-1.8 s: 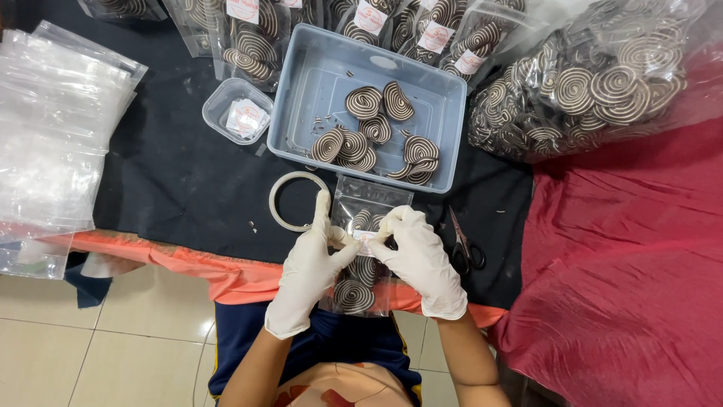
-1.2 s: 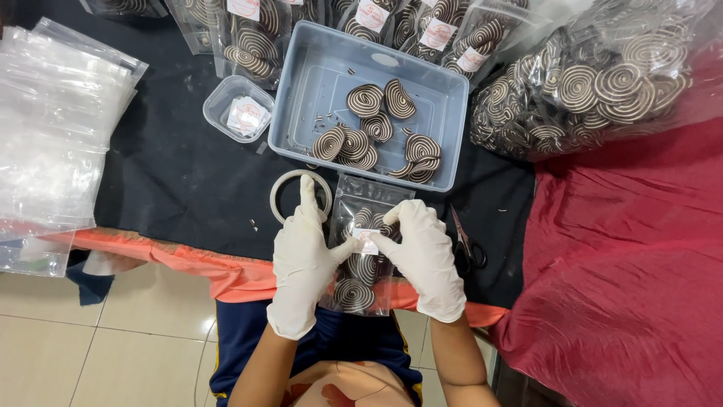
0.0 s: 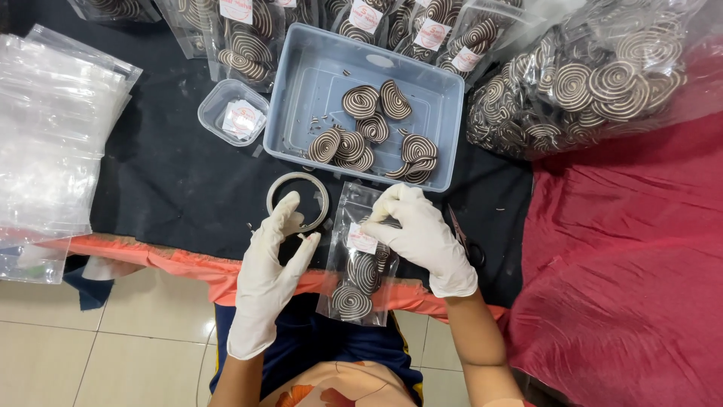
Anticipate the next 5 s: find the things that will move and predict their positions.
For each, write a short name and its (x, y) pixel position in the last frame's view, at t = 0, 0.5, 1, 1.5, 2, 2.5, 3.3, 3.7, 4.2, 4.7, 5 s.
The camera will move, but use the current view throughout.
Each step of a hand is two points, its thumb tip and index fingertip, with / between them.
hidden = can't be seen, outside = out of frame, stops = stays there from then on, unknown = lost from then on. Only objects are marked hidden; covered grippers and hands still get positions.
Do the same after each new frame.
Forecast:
filled clear pouch of spiral cookies: (360, 256) (363, 256) (366, 255) (365, 257) (367, 256) (367, 255) (374, 245) (369, 246) (351, 252) (338, 239) (140, 45)
small white label with red print: (363, 239) (366, 249) (364, 249) (364, 249) (365, 248) (361, 249) (376, 245) (368, 248) (349, 255) (329, 252) (129, 60)
left hand: (320, 239)/(296, 196) (371, 293)/(361, 251) (373, 293)/(360, 245) (374, 295)/(357, 244) (378, 293)/(354, 243) (376, 296)/(342, 240) (366, 248)/(379, 236) (358, 245)/(325, 271) (332, 258)/(352, 235) (294, 244)/(304, 227) (79, 10)/(82, 11)
right hand: (364, 230)/(372, 228) (370, 240)/(367, 239) (399, 246)/(375, 235) (399, 276)/(387, 249) (406, 268)/(389, 251) (377, 259)/(393, 255) (388, 246)/(400, 240) (373, 244)/(398, 258) (378, 254)/(372, 238) (385, 251)/(382, 234) (380, 267)/(377, 261)

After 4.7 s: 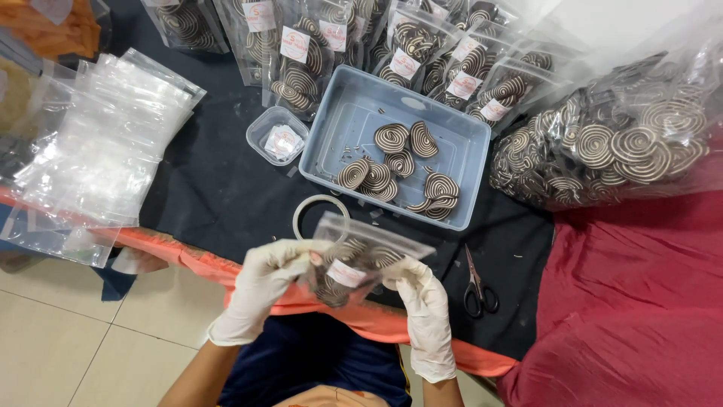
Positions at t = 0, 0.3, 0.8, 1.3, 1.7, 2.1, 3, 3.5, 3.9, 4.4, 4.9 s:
filled clear pouch of spiral cookies: (356, 263) (214, 75) (210, 25) stops
small white label with red print: (346, 274) (203, 87) (200, 14) stops
clear unlabelled zip pouch: hidden hidden hidden (117, 126) (105, 139) (100, 149) (393, 122) (415, 120) (383, 78) (401, 77) (424, 106)
round brown spiral cookie: (399, 163) (399, 163) (399, 163) (399, 163) (399, 163) (399, 163) (399, 163) (399, 163) (399, 163) (509, 114) (440, 131)
left hand: (316, 260)/(327, 246) (177, 47)/(179, 48) (162, 6)/outside (158, 129)/(59, 77) (138, 144)/(83, 88) (134, 136)/(57, 57) (434, 184)/(452, 98) (439, 158)/(453, 98) (407, 101)/(410, 63) (439, 121)/(456, 40) (460, 162)/(483, 84)
right hand: (400, 280)/(398, 263) (392, 296)/(390, 289) (388, 298)/(382, 290) (382, 298)/(375, 293) (379, 301)/(371, 296) (375, 305)/(367, 298) (446, 141)/(442, 127) (440, 122)/(439, 112) (411, 174)/(406, 157) (534, 120)/(538, 109) (479, 120)/(471, 124)

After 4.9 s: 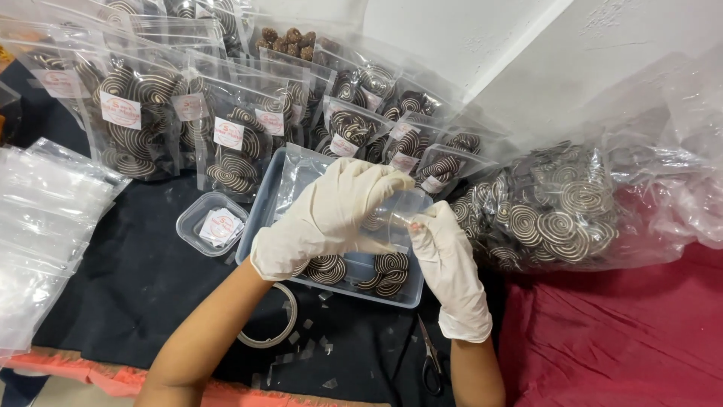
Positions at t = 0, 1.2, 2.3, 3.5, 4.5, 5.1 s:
clear unlabelled zip pouch: (356, 201) (333, 191) (370, 212) (354, 189) (352, 194) (356, 204)
round brown spiral cookie: (391, 263) (379, 253) hidden hidden hidden hidden
broken spiral cookie piece: (390, 285) hidden hidden hidden (365, 287) (379, 287)
left hand: (397, 255)/(409, 184) (353, 212)/(378, 132) (401, 273)/(416, 179) (388, 229)/(383, 140) (391, 232)/(384, 148) (392, 248)/(393, 157)
right hand: (409, 217)/(404, 217) (386, 275)/(392, 269) (447, 248)/(429, 230) (379, 273)/(396, 286) (385, 282)/(357, 292) (412, 308)/(406, 304)

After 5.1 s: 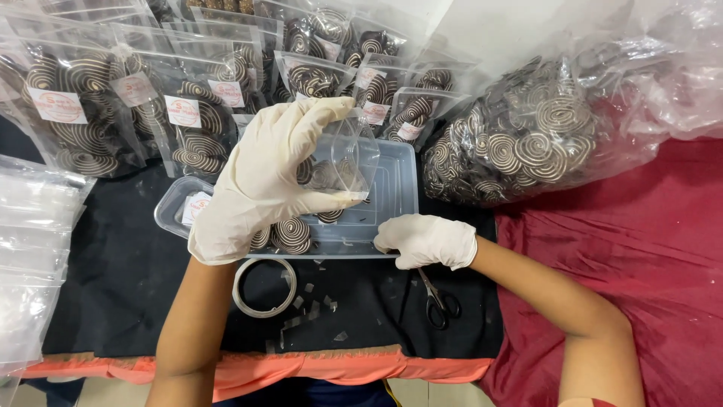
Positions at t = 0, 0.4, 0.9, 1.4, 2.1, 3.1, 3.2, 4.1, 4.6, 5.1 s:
clear unlabelled zip pouch: (322, 162) (318, 162) (317, 164) (317, 165) (321, 171) (307, 162) (307, 161) (303, 142) stops
broken spiral cookie piece: (371, 242) (381, 242) (392, 241) (391, 233) (369, 136) hidden hidden hidden hidden hidden
left hand: (368, 200)/(350, 104) (365, 199)/(349, 109) (364, 197)/(348, 108) (365, 201)/(350, 112) (365, 201)/(345, 117) (348, 196)/(323, 107) (346, 195)/(320, 105) (338, 188)/(321, 92) (351, 183)/(328, 83) (351, 186)/(329, 82)
right hand: (406, 256)/(399, 254) (402, 274)/(396, 251) (409, 272)/(396, 253) (401, 254)/(394, 248) (362, 153)/(366, 142) (375, 164)/(365, 149) (361, 184)/(345, 162) (338, 198)/(339, 189) (321, 225)/(297, 206) (320, 238)/(285, 235)

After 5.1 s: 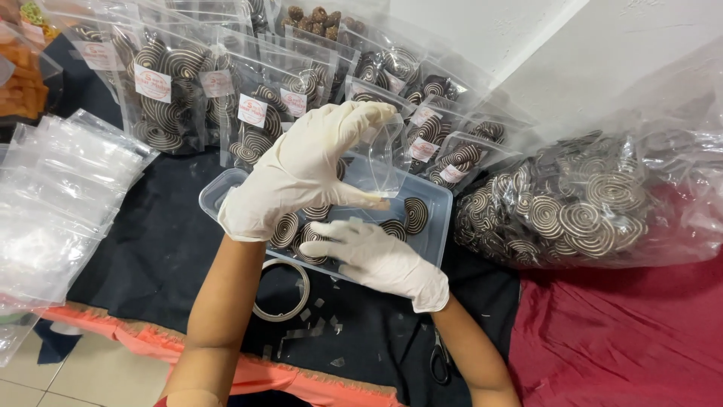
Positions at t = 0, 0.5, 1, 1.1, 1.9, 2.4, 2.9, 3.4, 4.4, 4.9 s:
clear unlabelled zip pouch: (356, 161) (353, 160) (359, 168) (372, 173) (378, 177) (395, 185) (400, 184) (405, 173) (405, 178) (395, 200)
round brown spiral cookie: (312, 241) (362, 227) (458, 160) (437, 169) (421, 186) (430, 191) (450, 196) (449, 181) (411, 183) hidden
left hand: (390, 212)/(393, 112) (386, 210)/(387, 113) (394, 215)/(401, 120) (399, 217)/(414, 127) (436, 221)/(451, 158) (411, 245)/(452, 139) (400, 222)/(431, 134) (403, 202)/(437, 137) (416, 213)/(429, 139) (412, 232)/(439, 148)
right hand: (342, 257)/(310, 245) (360, 226)/(361, 220) (467, 178)/(466, 176) (453, 183)/(453, 181) (439, 194)/(432, 179) (439, 193)/(455, 173) (451, 201)/(444, 190) (461, 199)/(456, 186) (425, 196)/(436, 184) (414, 237)/(422, 207)

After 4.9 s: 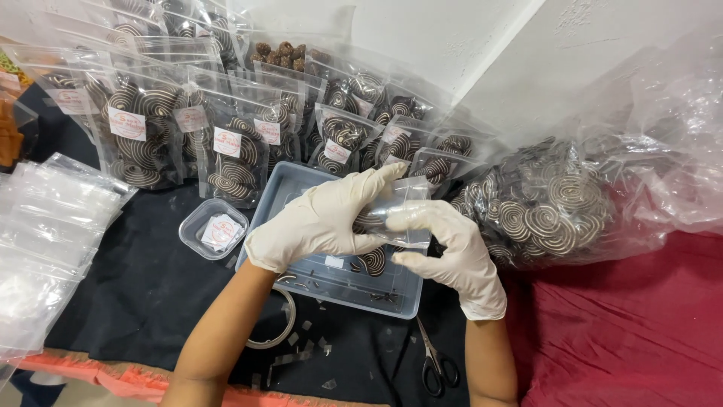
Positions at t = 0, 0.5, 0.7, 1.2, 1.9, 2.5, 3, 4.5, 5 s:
clear unlabelled zip pouch: (367, 215) (366, 223) (355, 200) (320, 186) (333, 219) (350, 257) (361, 266) (375, 255) (374, 268)
curled brown spiral cookie: (392, 237) (392, 237) (392, 237) (387, 234) (407, 207) (430, 238) (454, 250) (404, 251) (400, 260)
left hand: (386, 243)/(404, 163) (379, 254)/(405, 178) (384, 231)/(393, 142) (308, 151)/(354, 125) (365, 172)/(382, 186) (409, 247)/(411, 269) (412, 250)/(422, 265) (425, 212)/(431, 219) (424, 270)/(428, 254)
right hand: (388, 249)/(393, 219) (371, 259)/(380, 211) (432, 225)/(451, 180) (366, 258)/(389, 237) (404, 223)/(406, 180) (435, 219)/(426, 218) (459, 237)/(458, 232) (419, 252)/(418, 231) (411, 246)/(410, 240)

